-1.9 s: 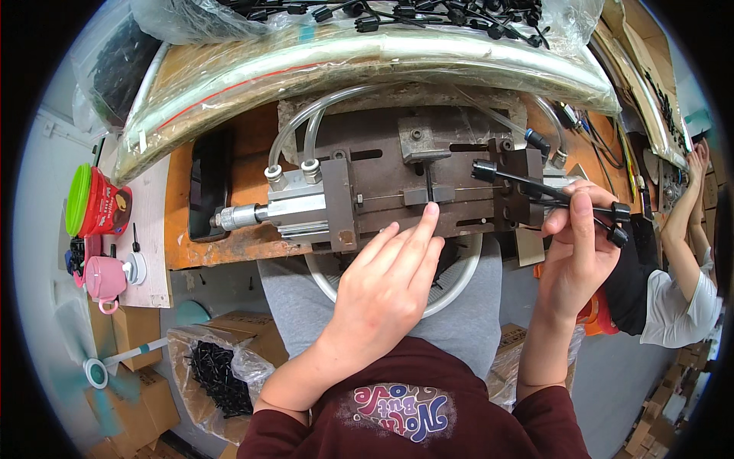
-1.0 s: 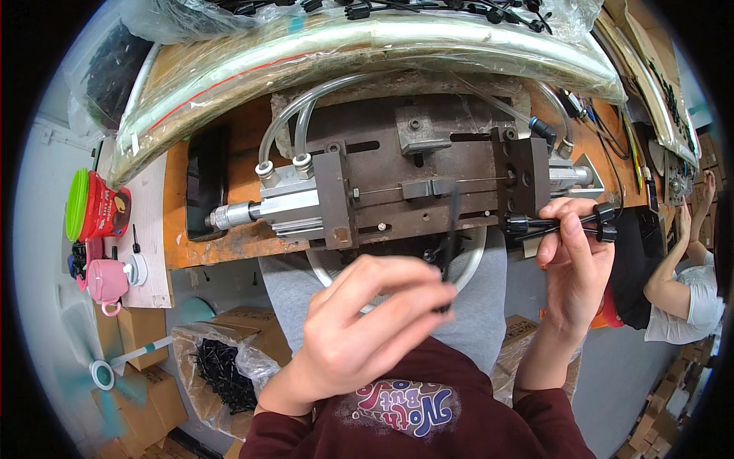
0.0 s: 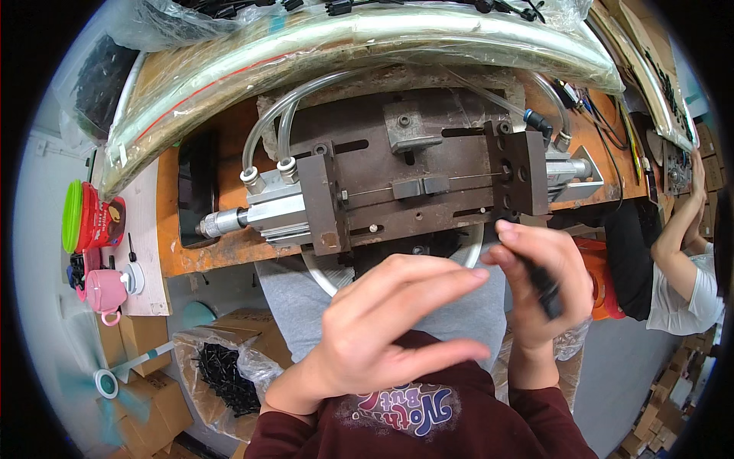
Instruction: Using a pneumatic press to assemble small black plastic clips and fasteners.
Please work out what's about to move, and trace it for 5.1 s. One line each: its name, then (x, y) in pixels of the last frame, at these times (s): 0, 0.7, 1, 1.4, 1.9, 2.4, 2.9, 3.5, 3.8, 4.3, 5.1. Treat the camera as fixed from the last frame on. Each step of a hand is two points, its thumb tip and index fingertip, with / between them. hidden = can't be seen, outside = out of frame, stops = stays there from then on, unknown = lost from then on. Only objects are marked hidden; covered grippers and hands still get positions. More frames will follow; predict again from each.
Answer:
bunch of black plastic stems with caps: (532, 270) (535, 253) (517, 249) (527, 237) (554, 243) (479, 218) (407, 168) (398, 188) hidden hidden hidden
black plastic stem with cap: hidden hidden hidden (459, 239) (421, 179) (424, 200) hidden hidden hidden hidden hidden
left hand: (476, 344)/(476, 280) (431, 256)/(432, 229) (435, 266)/(437, 235) (434, 306)/(453, 280) (429, 254)/(434, 228) (429, 279)/(432, 255) (403, 327)/(397, 312) (380, 289)/(385, 278) (251, 132)/(222, 90) (298, 2)/outside (223, 11)/outside
right hand: (493, 262)/(500, 234) (511, 250)/(527, 226) (498, 251)/(507, 235) (517, 232)/(500, 217) (632, 269)/(536, 208) (468, 267)/(482, 239) (412, 263)/(420, 249) (391, 267)/(402, 250) (380, 308)/(377, 296) (382, 298)/(378, 290) (370, 305)/(376, 282)

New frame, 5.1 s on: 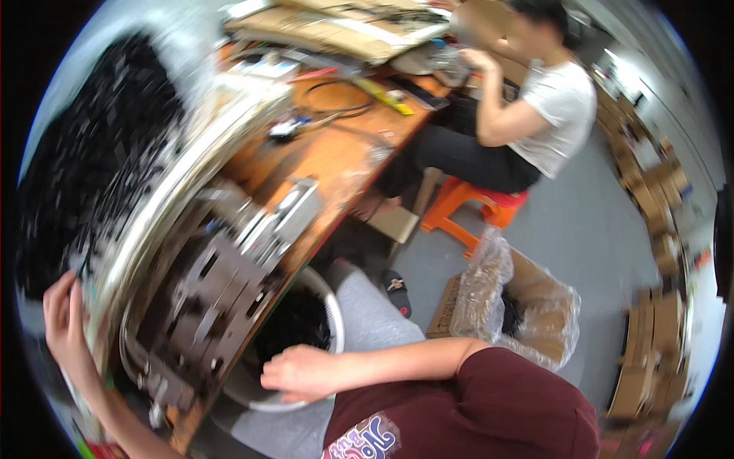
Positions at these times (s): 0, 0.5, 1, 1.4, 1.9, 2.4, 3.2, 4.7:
black plastic stem with cap: hidden (87, 311) (205, 343) (212, 314) (213, 311) (191, 346) hidden hidden
bunch of black plastic stems with caps: hidden hidden hidden (109, 205) (107, 134) (139, 226) (266, 319) (256, 272)
left hand: (71, 293)/(69, 280) (100, 336)/(85, 313) (242, 375)/(218, 358) (257, 354)/(241, 343) (260, 349)/(243, 338) (222, 366)/(180, 357) (261, 368)/(238, 353) (259, 349)/(241, 338)
right hand: (288, 399)/(275, 383) (155, 257)/(151, 250) (121, 195)/(101, 190) (118, 202)/(113, 199) (96, 138)/(107, 130) (132, 240)/(134, 232) (269, 323)/(260, 309) (270, 307)/(245, 285)

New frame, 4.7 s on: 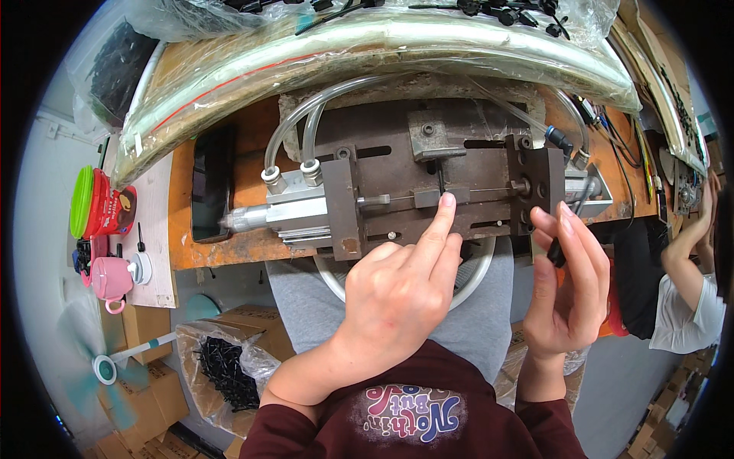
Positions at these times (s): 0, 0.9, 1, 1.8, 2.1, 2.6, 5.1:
bunch of black plastic stems with caps: (570, 224) (441, 193) (442, 192) hidden hidden hidden hidden
black plastic stem with cap: hidden outside outside (441, 201) (442, 193) (439, 183) hidden
left hand: (446, 264)/(448, 240) (341, 7)/outside (341, 4)/outside (434, 290)/(450, 259) (444, 276)/(451, 252) (441, 263)/(445, 240) (378, 288)/(371, 286)
right hand: (531, 255)/(555, 223) (456, 270)/(451, 252) (457, 269)/(452, 252) (503, 4)/outside (474, 8)/outside (473, 8)/outside (458, 245)/(426, 228)

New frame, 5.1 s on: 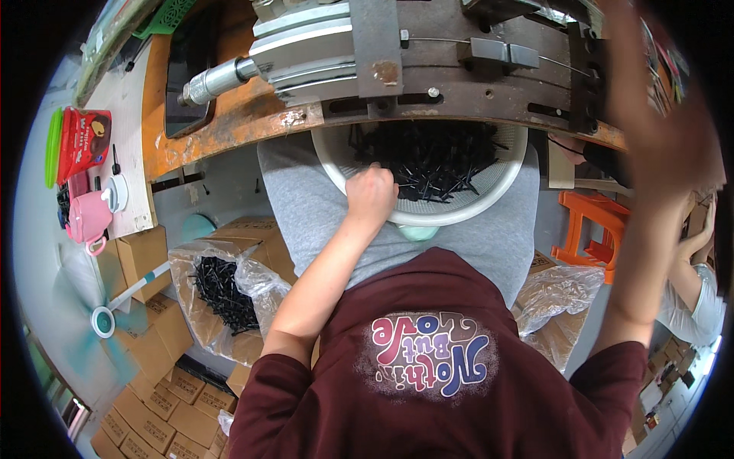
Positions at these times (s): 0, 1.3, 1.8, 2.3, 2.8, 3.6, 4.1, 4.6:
black plastic stem with cap: hidden (425, 230) (447, 178) (515, 54) (514, 51) hidden hidden hidden
black plastic stem with cap: hidden (483, 206) (511, 234) (589, 191) (622, 148) (513, 51) (540, 76) hidden
left hand: (393, 186)/(385, 184) (396, 291)/(384, 252) (436, 268)/(435, 219) (508, 154)/(522, 122) (505, 156)/(517, 120) unknown
right hand: (573, 106)/(577, 34) (504, 253)/(507, 223) (501, 297)/(512, 281) (539, 255)/(579, 232) (568, 216)/(614, 188) (510, 152)/(519, 130) (561, 127)/(595, 91) unknown

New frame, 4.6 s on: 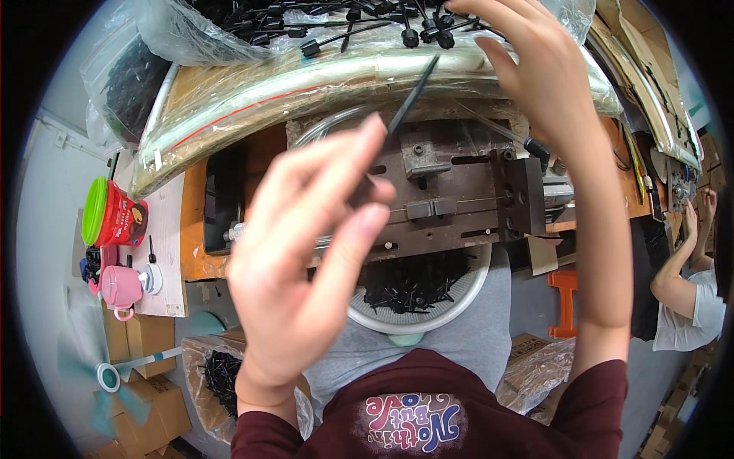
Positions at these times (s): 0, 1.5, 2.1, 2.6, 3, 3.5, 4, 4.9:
bunch of black plastic stems with caps: hidden (477, 271) (535, 259) (539, 269) (501, 264) (551, 254) (492, 267) (488, 238)
black plastic stem with cap: hidden hidden hidden hidden (460, 259) (434, 206) hidden hidden
black plastic stem with cap: hidden hidden hidden hidden hidden hidden (480, 280) (433, 208)
left hand: (362, 206)/(367, 126) (460, 303)/(449, 268) (436, 283)/(440, 255) (442, 279)/(441, 251) (466, 326)/(470, 288) (435, 277)/(438, 252) (467, 328)/(468, 292) (433, 281)/(437, 258)
right hand: (483, 36)/outside (461, 289)/(457, 251) (514, 256)/(524, 242) (526, 265)/(532, 253) (491, 267)/(502, 244) (527, 265)/(559, 247) (479, 295)/(475, 271) (475, 280)/(488, 257)

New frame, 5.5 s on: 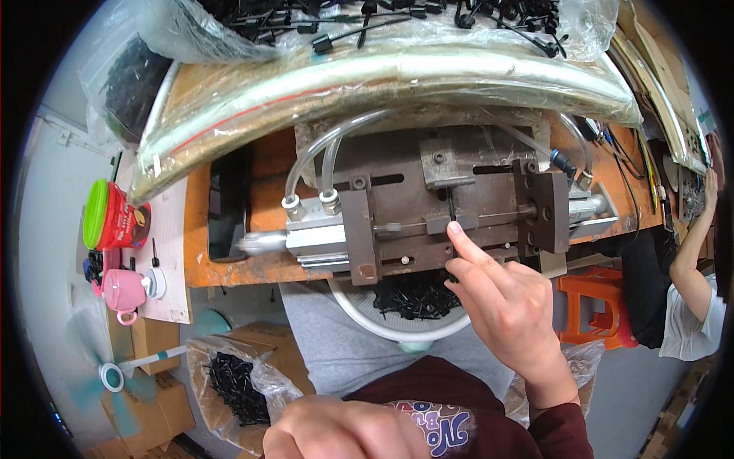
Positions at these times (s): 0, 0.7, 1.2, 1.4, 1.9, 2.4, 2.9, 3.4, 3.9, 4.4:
right hand: (462, 285)/(463, 272) (438, 350)/(440, 341) (425, 353)/(427, 345) (419, 350)/(422, 338) (635, 426)/(529, 447) (611, 423)/outside (601, 436)/outside (607, 434)/outside (637, 433)/(641, 450) (546, 245)/(545, 234)

